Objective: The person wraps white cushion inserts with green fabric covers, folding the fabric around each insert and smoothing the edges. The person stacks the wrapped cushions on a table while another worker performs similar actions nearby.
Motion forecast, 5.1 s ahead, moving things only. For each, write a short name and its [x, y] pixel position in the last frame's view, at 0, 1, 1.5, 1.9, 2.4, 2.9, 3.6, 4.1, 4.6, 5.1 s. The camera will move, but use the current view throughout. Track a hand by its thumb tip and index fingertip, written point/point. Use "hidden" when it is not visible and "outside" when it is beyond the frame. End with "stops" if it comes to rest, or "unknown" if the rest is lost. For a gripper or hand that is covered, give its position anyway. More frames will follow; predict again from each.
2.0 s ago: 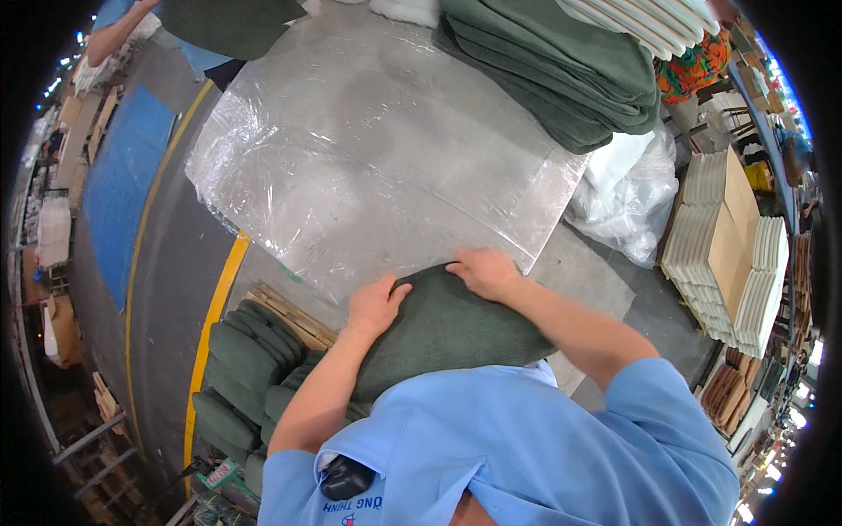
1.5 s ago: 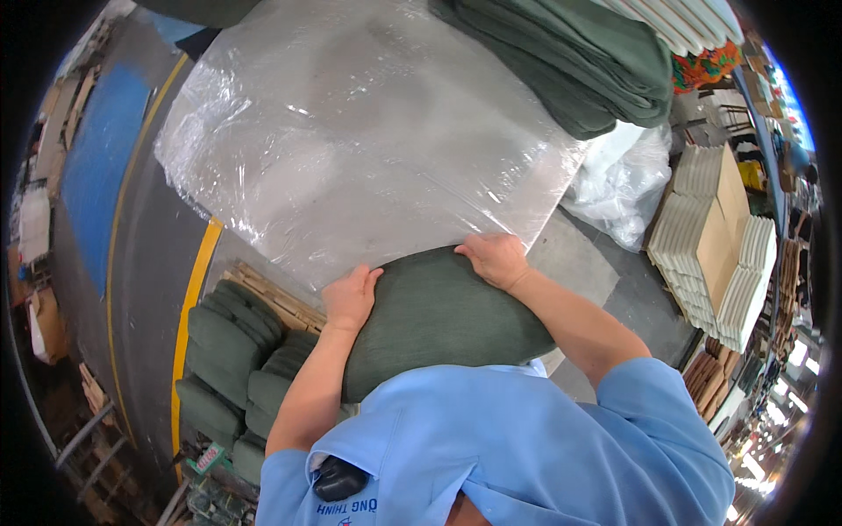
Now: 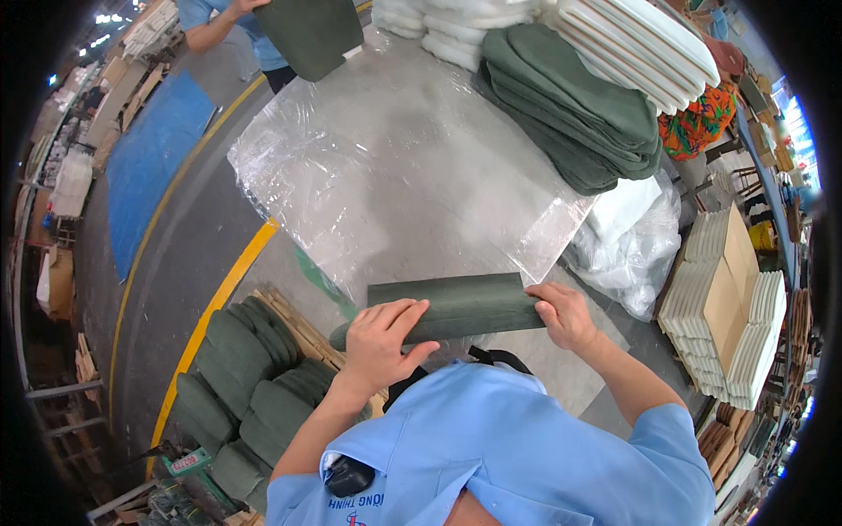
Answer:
green fabric-covered cushion: [450, 309] [450, 321] [431, 340] [449, 337] [448, 339] [460, 333] [451, 340] [440, 327] [438, 300] [441, 312]
left hand: [429, 338]/[420, 306] [381, 359]/[364, 328] [338, 366]/[345, 343] [403, 306]/[392, 289] [413, 301]/[411, 294] [410, 283]/[404, 288] [412, 286]/[404, 294] [396, 391]/[402, 346] [421, 325]/[410, 296] [377, 354]/[362, 320]
right hand: [531, 310]/[532, 292] [521, 344]/[531, 306] [524, 351]/[513, 324] [485, 292]/[487, 282] [461, 298]/[460, 281] [499, 276]/[500, 280] [496, 275]/[491, 284] [499, 351]/[485, 315] [451, 325]/[458, 292] [530, 340]/[532, 299]

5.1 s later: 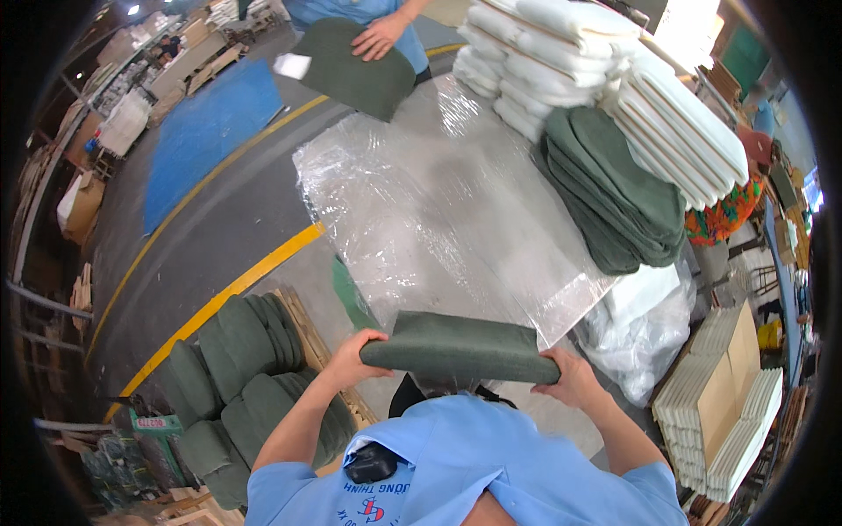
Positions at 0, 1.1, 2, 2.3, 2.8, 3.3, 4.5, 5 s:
green fabric-covered cushion: [460, 350] [480, 299] [450, 375] [446, 379] [443, 382] [442, 381] [441, 377] [438, 385]
left hand: [392, 373]/[387, 340] [379, 306]/[366, 280] [426, 379]/[437, 361] [438, 368]/[445, 350] [399, 321]/[384, 319] [412, 329]/[404, 332] [414, 326]/[402, 324] [414, 319]/[400, 319]
right hand: [532, 392]/[543, 357] [541, 314]/[547, 295] [473, 404]/[488, 385] [461, 377]/[473, 365] [509, 369]/[533, 358] [508, 370]/[537, 347] [505, 348]/[501, 350] [506, 335]/[505, 339]

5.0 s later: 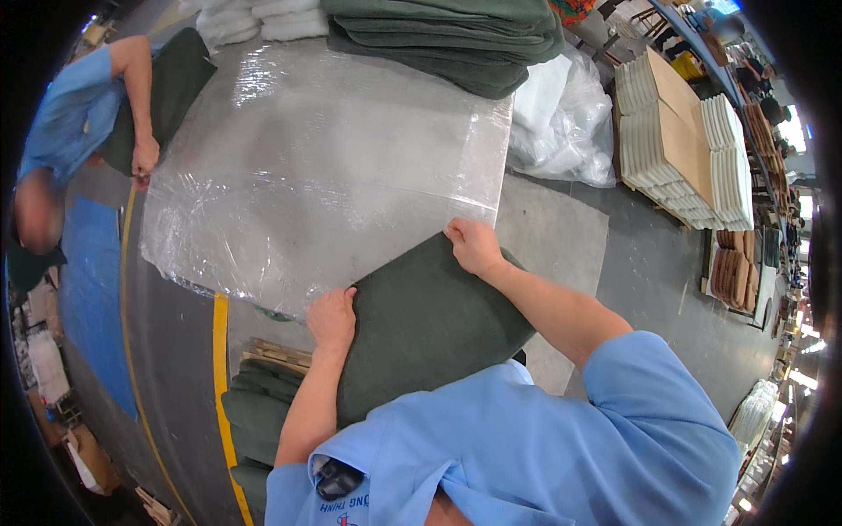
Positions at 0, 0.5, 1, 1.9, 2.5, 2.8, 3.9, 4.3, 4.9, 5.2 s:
green fabric-covered cushion: [428, 329] [428, 323] [429, 331] [439, 335] [431, 324] [431, 330] [411, 307] [402, 294] [419, 296] [417, 291]
left hand: [354, 291]/[343, 301] [325, 358]/[306, 342] [365, 361]/[317, 353] [335, 337]/[334, 357] [346, 384]/[322, 370] [345, 359]/[331, 360] [274, 333]/[296, 314] [277, 321]/[310, 309] [421, 317]/[408, 273] [427, 309]/[407, 277]
right hand: [448, 234]/[451, 236] [504, 275]/[521, 235] [481, 294]/[518, 269] [473, 258]/[495, 274] [510, 297]/[528, 281] [497, 282]/[512, 287] [535, 216]/[498, 241] [524, 211]/[486, 229] [456, 275]/[453, 239] [445, 299]/[445, 270]

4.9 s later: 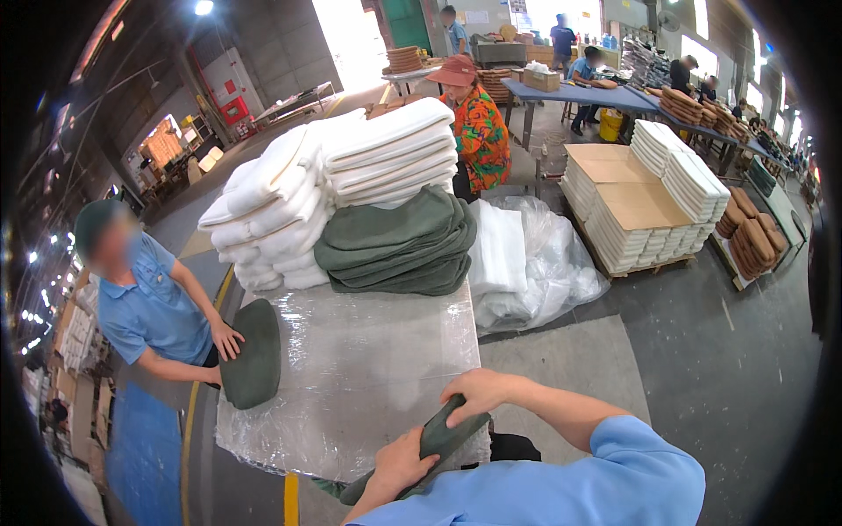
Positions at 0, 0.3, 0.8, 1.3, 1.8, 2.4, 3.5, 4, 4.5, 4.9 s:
green fabric-covered cushion: [432, 444] [430, 442] [428, 445] [364, 376] [419, 427] [447, 443] [453, 440] [445, 438] [450, 446] [450, 444]
left hand: [437, 458]/[420, 432] [442, 453]/[422, 435] [449, 450]/[422, 432] [346, 388]/[324, 369] [402, 448]/[413, 441] [429, 435]/[417, 431] [442, 426]/[436, 413] [415, 441]/[406, 445] [405, 433]/[403, 445] [405, 433]/[401, 443]
right hand: [451, 422]/[446, 401] [452, 441]/[446, 422] [454, 439]/[429, 402] [416, 446]/[406, 397] [452, 423]/[426, 411] [482, 457]/[449, 452] [442, 394]/[443, 389] [452, 390]/[455, 396] stops

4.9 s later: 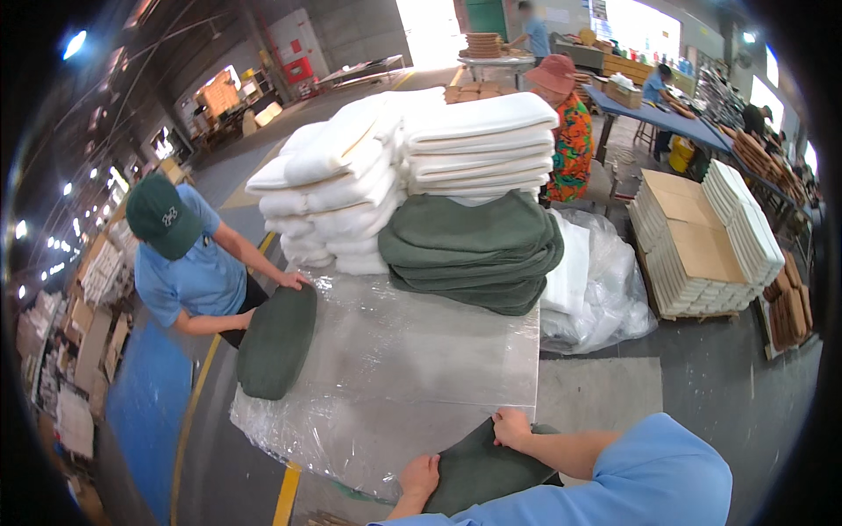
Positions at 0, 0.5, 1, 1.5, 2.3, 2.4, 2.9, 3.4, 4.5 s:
green fabric-covered cushion: [483, 473] [479, 474] [481, 474] [484, 475] [480, 473] [478, 472] [481, 472] [482, 473] [454, 413]
left hand: [439, 454]/[431, 462] [417, 471]/[411, 471] [457, 455]/[441, 458] [452, 446]/[443, 452] [458, 479]/[455, 464] [447, 482]/[445, 468] [403, 487]/[397, 479] [402, 479]/[402, 472] [427, 456]/[407, 425]
right hand: [493, 417]/[494, 427] [491, 417]/[491, 425] [489, 413]/[490, 423] [488, 417]/[490, 426] [471, 475]/[467, 464] [475, 467]/[472, 458] [545, 432]/[537, 434] [544, 433]/[541, 428] [527, 464]/[524, 456]

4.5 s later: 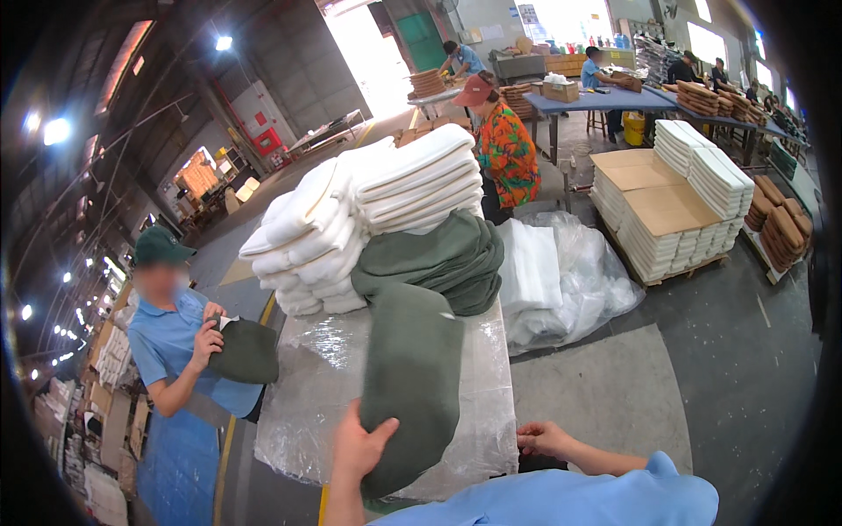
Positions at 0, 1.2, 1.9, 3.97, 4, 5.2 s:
green fabric-covered cushion: [410, 384] [443, 422] [482, 407] [481, 406] [482, 404] [483, 414]
left hand: [393, 421]/[377, 400] [373, 491]/[381, 482] [447, 478]/[453, 479] [420, 462]/[419, 467] [421, 458]/[420, 464] [411, 452]/[410, 459]
right hand: [515, 438]/[514, 434] [473, 325]/[468, 348] [470, 342]/[472, 350] [480, 354]/[495, 358] [481, 354]/[497, 360] [465, 358]/[483, 358]

